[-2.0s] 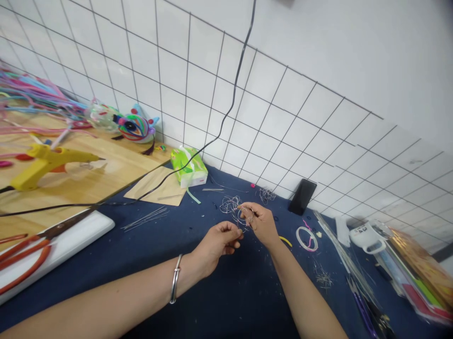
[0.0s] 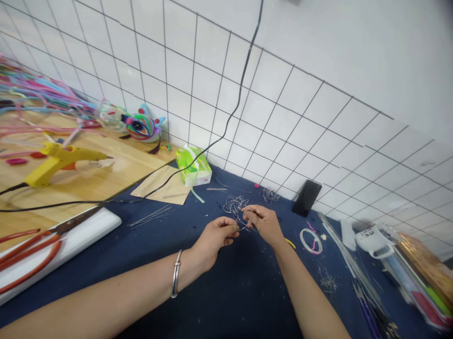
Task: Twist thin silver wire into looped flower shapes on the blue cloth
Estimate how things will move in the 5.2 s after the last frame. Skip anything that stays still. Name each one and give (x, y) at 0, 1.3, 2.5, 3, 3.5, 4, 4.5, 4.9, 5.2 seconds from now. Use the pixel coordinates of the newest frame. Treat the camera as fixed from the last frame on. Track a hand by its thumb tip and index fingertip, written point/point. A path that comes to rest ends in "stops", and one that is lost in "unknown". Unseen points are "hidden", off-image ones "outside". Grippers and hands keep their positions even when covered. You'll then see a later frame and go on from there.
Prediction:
looped silver wire flower: (243, 220) (246, 220) (245, 222) (251, 225) (253, 232) (253, 234) (254, 239) (252, 240) (244, 238)
left hand: (240, 227)/(236, 227) (241, 224)/(242, 223) (240, 225)/(238, 225) (243, 220)/(245, 220) (254, 229)/(249, 227) (255, 233)/(249, 226) (252, 236)/(250, 230) (251, 240)/(249, 234) (246, 233)/(245, 230)
right hand: (248, 212)/(243, 211) (248, 213)/(243, 211) (250, 218)/(245, 213) (251, 224)/(245, 220) (258, 230)/(251, 226) (262, 231)/(257, 228) (259, 232)/(258, 229) (259, 238)/(258, 235) (258, 238)/(252, 238)

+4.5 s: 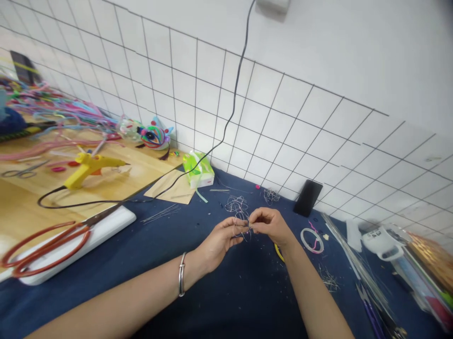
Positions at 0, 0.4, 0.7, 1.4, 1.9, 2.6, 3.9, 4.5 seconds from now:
looped silver wire flower: (247, 232) (246, 233) (238, 231) (231, 231) (229, 237) (232, 225) (232, 225) (228, 221)
left hand: (245, 229)/(244, 225) (244, 233)/(243, 228) (241, 227)/(240, 224) (237, 225)/(233, 223) (234, 234)/(234, 228) (232, 220)/(234, 217) (231, 222)/(230, 220) (222, 217)/(228, 216)
right hand: (252, 226)/(251, 223) (251, 231)/(251, 228) (251, 231)/(245, 231) (240, 224)/(234, 218) (237, 234)/(233, 232) (248, 225)/(244, 223) (245, 224)/(241, 223) (239, 225)/(236, 226)

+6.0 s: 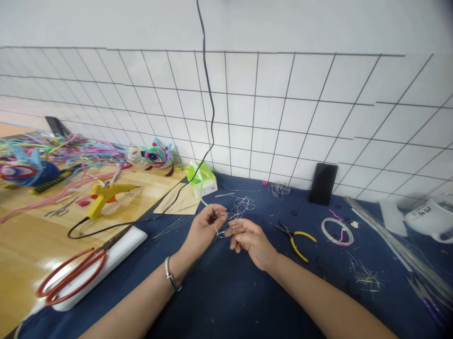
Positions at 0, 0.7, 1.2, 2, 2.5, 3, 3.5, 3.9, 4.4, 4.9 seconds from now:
looped silver wire flower: (225, 226) (229, 225) (228, 226) (228, 228) (230, 225) (239, 222) (238, 218) (236, 226) (238, 223) (239, 229)
left hand: (227, 217)/(225, 211) (226, 219)/(226, 213) (227, 217)/(225, 212) (231, 218)/(227, 213) (231, 220)/(230, 217) (234, 232)/(238, 221) (229, 221)/(227, 227) (233, 225)/(233, 231) (234, 226)/(235, 220) (233, 231)/(237, 225)
right hand: (237, 239)/(231, 225) (237, 231)/(235, 231) (237, 231)/(236, 231) (235, 233)/(232, 228) (238, 229)/(239, 231) (244, 224)/(245, 224) (251, 229)/(247, 227) (251, 233)/(245, 234) (254, 230)/(247, 231) (250, 234)/(243, 227)

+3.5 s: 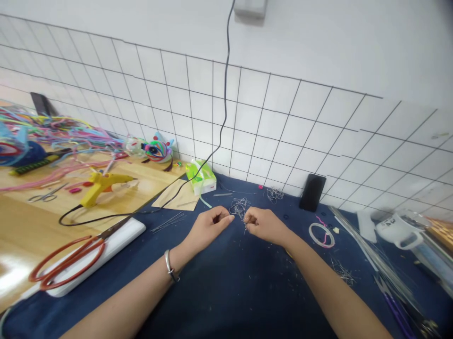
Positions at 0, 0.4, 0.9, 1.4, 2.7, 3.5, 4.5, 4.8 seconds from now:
looped silver wire flower: (240, 216) (238, 223) (239, 221) (239, 227) (239, 230) (244, 224) stops
left hand: (233, 218)/(230, 223) (236, 222)/(234, 227) (236, 223)/(236, 217) (234, 227)/(238, 222) (235, 232)/(241, 231) (233, 226)/(238, 227) stops
right hand: (251, 227)/(247, 224) (250, 231)/(245, 231) (252, 228)/(246, 228) (249, 231)/(243, 225) (246, 234)/(239, 225) (257, 220)/(253, 219) (252, 226)/(248, 221) (251, 226)/(247, 225)

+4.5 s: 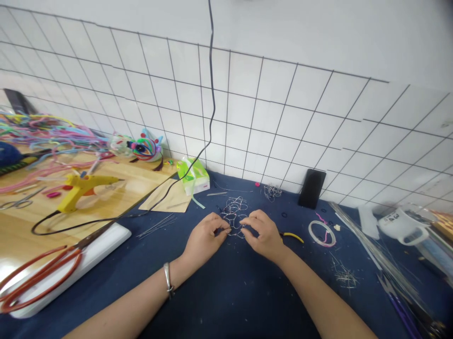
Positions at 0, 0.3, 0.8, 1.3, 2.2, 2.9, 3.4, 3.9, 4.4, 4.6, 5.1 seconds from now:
left hand: (227, 229)/(229, 230) (228, 230)/(231, 230) (227, 229)/(231, 228) (227, 231)/(231, 229) (225, 226)/(226, 228) (227, 230)/(228, 229) (227, 231)/(228, 226) (230, 235)/(240, 223) (231, 234)/(239, 231) (230, 233)/(237, 228) (230, 232)/(235, 230)

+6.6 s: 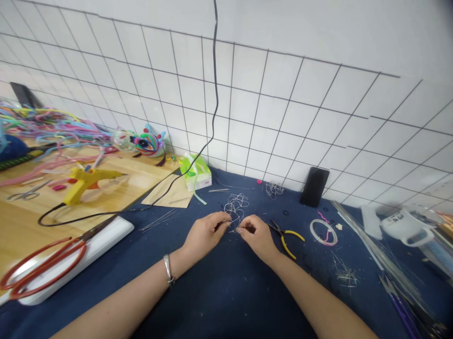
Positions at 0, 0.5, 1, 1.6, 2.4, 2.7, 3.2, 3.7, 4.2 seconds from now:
left hand: (226, 223)/(231, 221) (227, 224)/(232, 222) (226, 222)/(226, 222) (228, 222)/(228, 224) (219, 216)/(222, 215) (223, 220)/(226, 218) (223, 222)/(226, 220) (221, 223)/(228, 221) (222, 224)/(230, 223)
right hand: (240, 229)/(241, 229) (239, 228)/(237, 223) (241, 224)/(239, 229) (244, 223)/(242, 228) (243, 225)/(241, 224) (241, 225)/(240, 228) (242, 230)/(241, 220) (242, 232)/(235, 228) (245, 229)/(238, 226)

